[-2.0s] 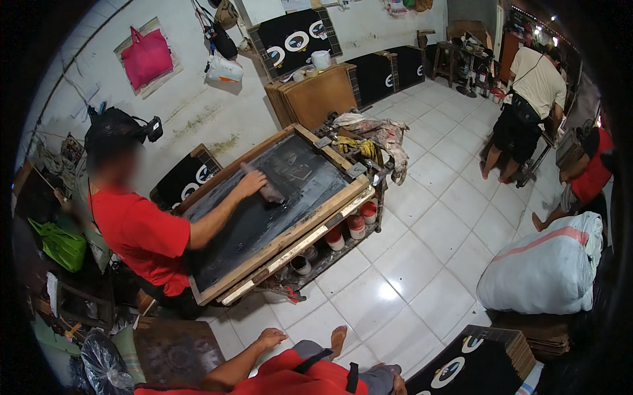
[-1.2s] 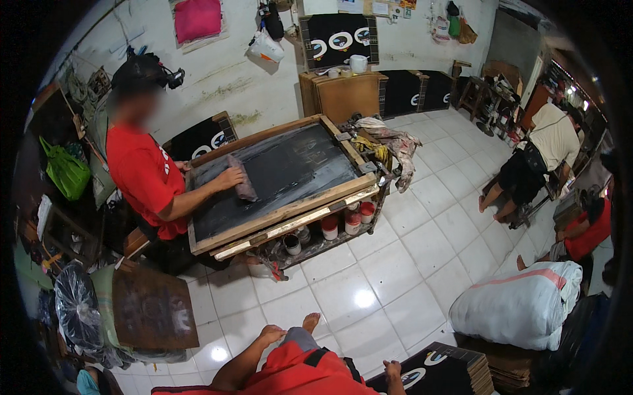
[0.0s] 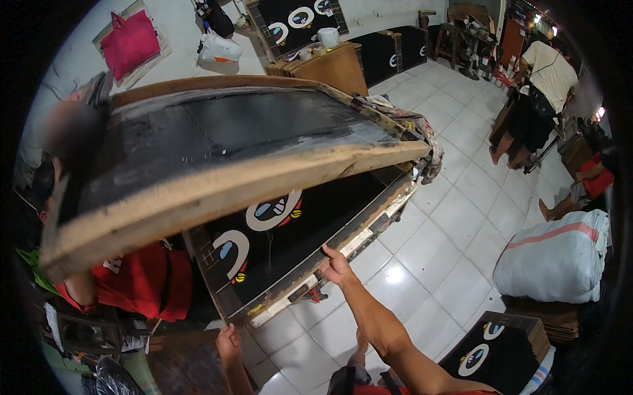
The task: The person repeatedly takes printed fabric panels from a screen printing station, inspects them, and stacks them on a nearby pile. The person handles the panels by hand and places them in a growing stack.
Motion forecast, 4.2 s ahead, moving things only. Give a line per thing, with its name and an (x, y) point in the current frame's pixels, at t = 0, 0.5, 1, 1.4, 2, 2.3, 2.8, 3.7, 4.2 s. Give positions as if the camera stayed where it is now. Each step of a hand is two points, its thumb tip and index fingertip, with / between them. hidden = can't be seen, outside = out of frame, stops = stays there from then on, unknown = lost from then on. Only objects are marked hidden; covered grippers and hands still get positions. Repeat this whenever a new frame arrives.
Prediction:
black cat-print fabric panel on board: (287, 222) (332, 269) (461, 344) (481, 335) (461, 391) (435, 386) (423, 379) (455, 382) (466, 369)
left hand: (230, 326)/(228, 329) (208, 349)/(203, 344) (437, 322)/(430, 286) (600, 266)/(555, 255) outside outside (411, 388)/(430, 371) (334, 394)/(329, 388) outside/(310, 392)
right hand: (324, 246)/(318, 244) (389, 338)/(388, 326) outside outside outside outside outside outside (463, 385)/(469, 383)

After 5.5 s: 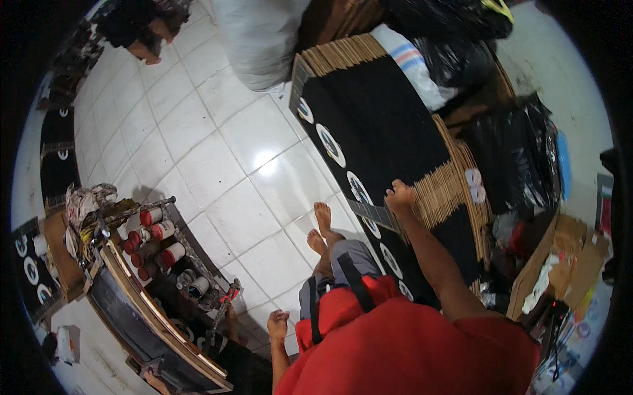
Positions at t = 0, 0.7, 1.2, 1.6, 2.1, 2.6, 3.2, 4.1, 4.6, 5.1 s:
left hand: (287, 313)/(282, 311) (263, 318)/(257, 315) (240, 296)/(236, 292) (249, 322)/(246, 321) (262, 305)/(259, 305) (266, 301)/(268, 301) (276, 292)/(278, 293) (301, 281)/(304, 286) (290, 279)/(295, 283) (295, 286)/(300, 290)
right hand: (388, 191)/(394, 185) (394, 227)/(395, 220) (394, 227)/(394, 222) (391, 229)/(395, 218) (378, 255)/(382, 247) (382, 270)/(385, 264) (364, 236)/(370, 232) (344, 173)/(344, 170) (331, 179)/(334, 180) (328, 186)/(328, 185)

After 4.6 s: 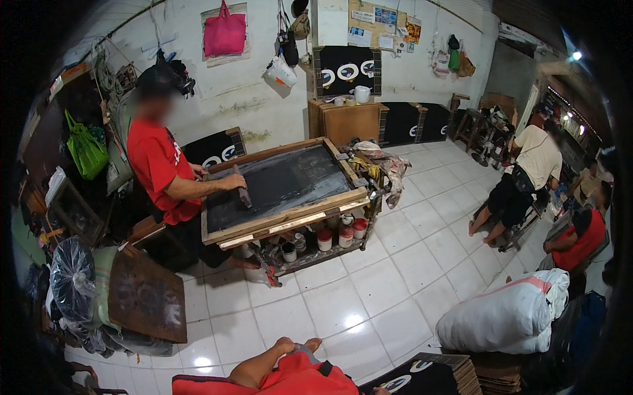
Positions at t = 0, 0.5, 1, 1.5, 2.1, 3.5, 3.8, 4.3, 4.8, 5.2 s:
black cat-print fabric panel on board: hidden hidden hidden hidden hidden hidden hidden hidden (268, 226) (267, 182)
left hand: (299, 348)/(292, 350) (291, 350)/(284, 352) (292, 348)/(286, 351) (290, 347)/(284, 350) (286, 345)/(280, 347) (249, 288)/(247, 291) (248, 280)/(246, 282) (234, 262)/(231, 262) (212, 240)/(212, 243) (205, 233)/(204, 236)
right hand: (373, 389)/(372, 391) (369, 386)/(369, 386) (370, 387)/(370, 388) (369, 384)/(369, 385) (368, 380)/(367, 380) (335, 324)/(334, 323) (331, 340)/(331, 341) (335, 343)/(335, 342) (288, 235)/(290, 236) (289, 205)/(288, 202)

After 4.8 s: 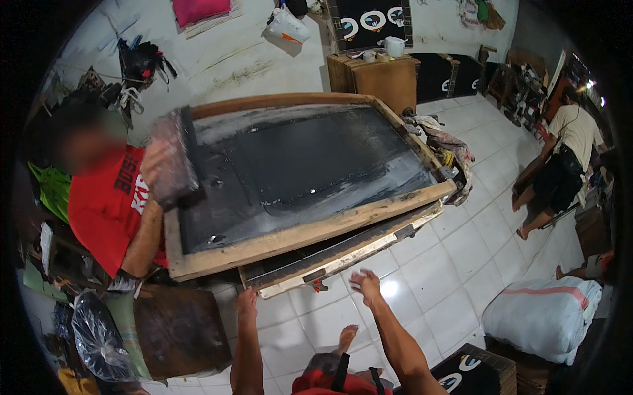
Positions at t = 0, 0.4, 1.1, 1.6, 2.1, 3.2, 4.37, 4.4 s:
black cat-print fabric panel on board: (321, 253) (320, 205) (428, 365) outside outside outside outside outside
left hand: (249, 287)/(249, 290) (240, 297)/(240, 301) (325, 334)/(319, 318) (516, 267)/(507, 221) (541, 310)/(532, 286) (550, 348)/(563, 289) outside outside
right hand: (357, 274)/(358, 272) (359, 239)/(356, 231) outside outside outside outside outside outside

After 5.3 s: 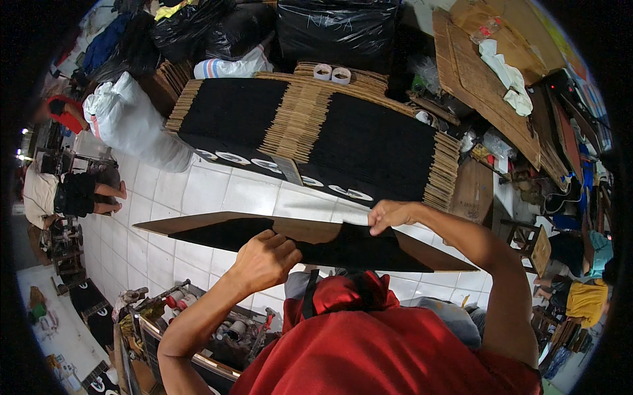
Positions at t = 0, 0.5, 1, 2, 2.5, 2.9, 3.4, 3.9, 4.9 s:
black cat-print fabric panel on board: (316, 245) (302, 254) (295, 224) (343, 202) (347, 199) (347, 192) (345, 194) (330, 198) (330, 198)
left hand: (287, 263)/(290, 258) (282, 260)/(282, 255) (298, 247)/(302, 235) (289, 325)/(283, 324) (287, 318)/(282, 317) (288, 317)/(282, 317) (291, 318)/(285, 319) (286, 304)/(283, 304) (271, 307)/(277, 308)
right hand: (372, 233)/(372, 230) (358, 307)/(356, 288) (327, 250)/(323, 240) (367, 223)/(364, 215) (370, 209)/(370, 206) (371, 204)/(371, 200) (372, 203)/(371, 198) (336, 202)/(338, 194) (99, 327)/(87, 326)

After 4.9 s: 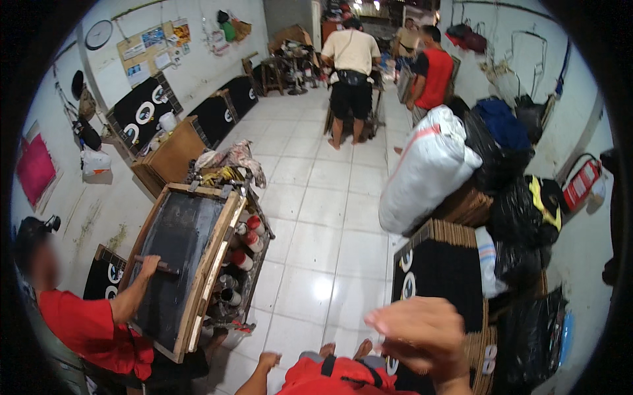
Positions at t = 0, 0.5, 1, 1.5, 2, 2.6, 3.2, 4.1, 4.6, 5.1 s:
left hand: (281, 355)/(280, 360) (307, 352)/(306, 357) (316, 365)/(317, 371) (311, 353)/(313, 357) (317, 361)/(315, 369) (313, 360)/(315, 365) (315, 362)/(315, 367) (318, 366)/(316, 372) (313, 367)/(313, 371) (311, 368)/(311, 374)
right hand: (382, 348)/(382, 328) (393, 298)/(390, 285) (387, 302)/(384, 292) (389, 298)/(387, 293) (406, 320)/(405, 321) (402, 310)/(401, 311) (399, 313)/(396, 314) (398, 314)/(395, 315) (393, 314)/(393, 318) (389, 314)/(386, 315)

